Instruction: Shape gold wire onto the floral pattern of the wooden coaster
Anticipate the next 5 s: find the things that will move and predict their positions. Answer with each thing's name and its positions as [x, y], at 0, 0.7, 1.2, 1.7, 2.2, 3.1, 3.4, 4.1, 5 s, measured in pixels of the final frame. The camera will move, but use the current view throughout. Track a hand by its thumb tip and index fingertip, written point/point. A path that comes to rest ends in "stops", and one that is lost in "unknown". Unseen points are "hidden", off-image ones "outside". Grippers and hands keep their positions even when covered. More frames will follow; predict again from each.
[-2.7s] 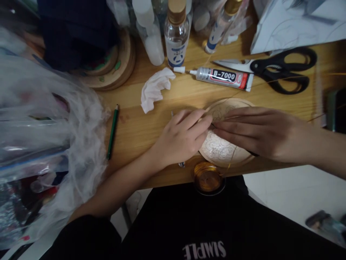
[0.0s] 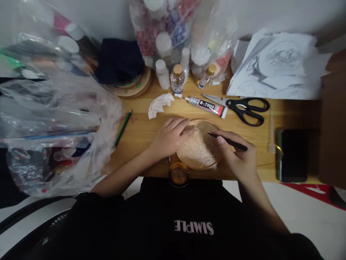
black tweezers: [229, 142] [225, 137] [221, 136] [219, 135] [212, 135] [207, 138] [207, 137] [214, 135] [209, 122]
thin gold wire strand: [199, 131] [199, 128] [197, 127] [197, 127] stops
right hand: [216, 139]/[212, 133] [214, 135]/[213, 127] [212, 134]/[209, 129] [208, 134]/[209, 125] [202, 135]/[201, 126] [200, 137]/[192, 129] [200, 137]/[192, 132] [208, 138]/[196, 130] [202, 129]/[196, 125]

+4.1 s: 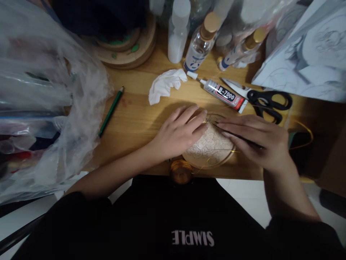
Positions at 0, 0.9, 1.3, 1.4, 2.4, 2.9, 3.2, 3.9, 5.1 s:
black tweezers: [240, 136] [234, 118] [235, 120] [235, 119] [236, 118] stops
right hand: [226, 138]/[217, 128] [222, 126]/[214, 119] [224, 127]/[212, 120] [224, 126]/[211, 121] [221, 125]/[215, 119] [225, 126]/[217, 119] [224, 126]/[215, 118] [219, 125]/[216, 117] [226, 126]/[214, 117]

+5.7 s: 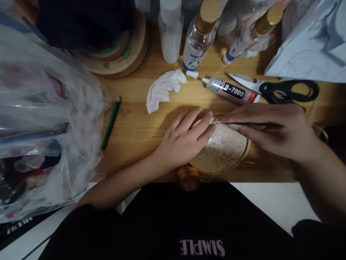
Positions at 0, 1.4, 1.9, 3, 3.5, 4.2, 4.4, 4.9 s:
black tweezers: [250, 124] [248, 135] [250, 134] [250, 138] [247, 137] [246, 137] [244, 138] [239, 142]
right hand: [232, 131]/[221, 123] [229, 133]/[226, 122] [232, 131]/[230, 122] [232, 135]/[228, 125] [228, 133]/[226, 122] [228, 132]/[227, 124] [227, 132]/[227, 124] [224, 136]/[225, 126]

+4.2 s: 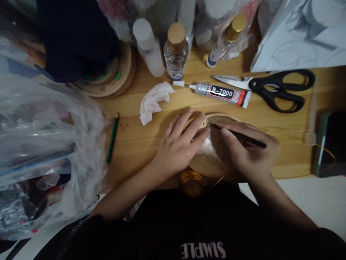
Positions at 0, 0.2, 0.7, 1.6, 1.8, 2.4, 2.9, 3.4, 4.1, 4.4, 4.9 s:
black tweezers: [239, 136] [238, 137] [233, 142] [233, 141] [233, 142] [237, 146] [279, 152] [249, 148] [239, 138] [237, 138] [234, 136]
round wooden coaster: [214, 144] [214, 144] [214, 144] [215, 146] [215, 146] [216, 149] [219, 151] [213, 152] [210, 149] [208, 149] [207, 148]
left hand: [200, 139]/[208, 130] [200, 139]/[208, 130] [198, 139]/[207, 130] [198, 138]/[208, 130] [197, 138]/[208, 130] [196, 139]/[207, 130] [190, 138]/[195, 122] [196, 132]/[201, 121] [206, 134]/[207, 126] [207, 133]/[206, 126] [206, 133]/[207, 123]
right hand: [222, 133]/[219, 126] [221, 133]/[219, 125] [218, 137]/[217, 127] [220, 135]/[216, 128] [220, 135]/[217, 128] [222, 140]/[221, 133] [259, 144]/[259, 128] [241, 141]/[235, 128] [219, 137]/[216, 126] [219, 136]/[212, 127] [218, 132]/[211, 125]

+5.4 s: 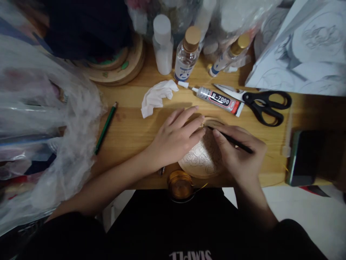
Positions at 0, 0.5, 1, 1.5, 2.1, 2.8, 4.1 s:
black tweezers: [230, 139] [225, 143] [226, 140] [230, 138] [231, 131] [230, 136] [237, 135]
right hand: [215, 134]/[212, 126] [213, 134]/[211, 128] [212, 137]/[208, 127] [218, 139]/[204, 132] [217, 135]/[208, 128] [212, 135]/[208, 127] [219, 135]/[214, 125]

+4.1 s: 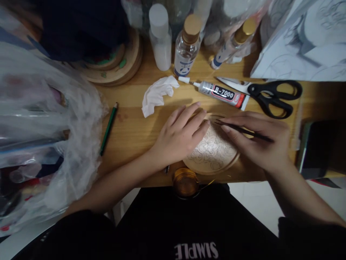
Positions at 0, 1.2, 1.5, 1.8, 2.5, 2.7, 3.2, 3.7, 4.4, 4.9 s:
black tweezers: [243, 131] [236, 134] [236, 134] [235, 136] [231, 140] [230, 140] [232, 138] [283, 173] [264, 173] [267, 175]
thin gold wire strand: [211, 121] [208, 122] [208, 123] [208, 124] [209, 124] [209, 124] [210, 123] [209, 125] [211, 127] [205, 126]
left hand: [204, 129]/[208, 123] [204, 130]/[206, 125] [204, 131]/[205, 125] [204, 130]/[205, 125] [202, 131]/[205, 125] [202, 131]/[205, 124] [200, 131]/[205, 124] [194, 130]/[205, 125] [193, 133]/[206, 124] [193, 122]/[201, 106]
right hand: [223, 131]/[218, 121] [218, 130]/[214, 123] [219, 129]/[215, 122] [218, 129]/[214, 123] [218, 131]/[214, 126] [218, 130]/[214, 126] [220, 130]/[217, 126] [259, 156]/[256, 151] [247, 166]/[240, 157] [248, 167]/[239, 159]

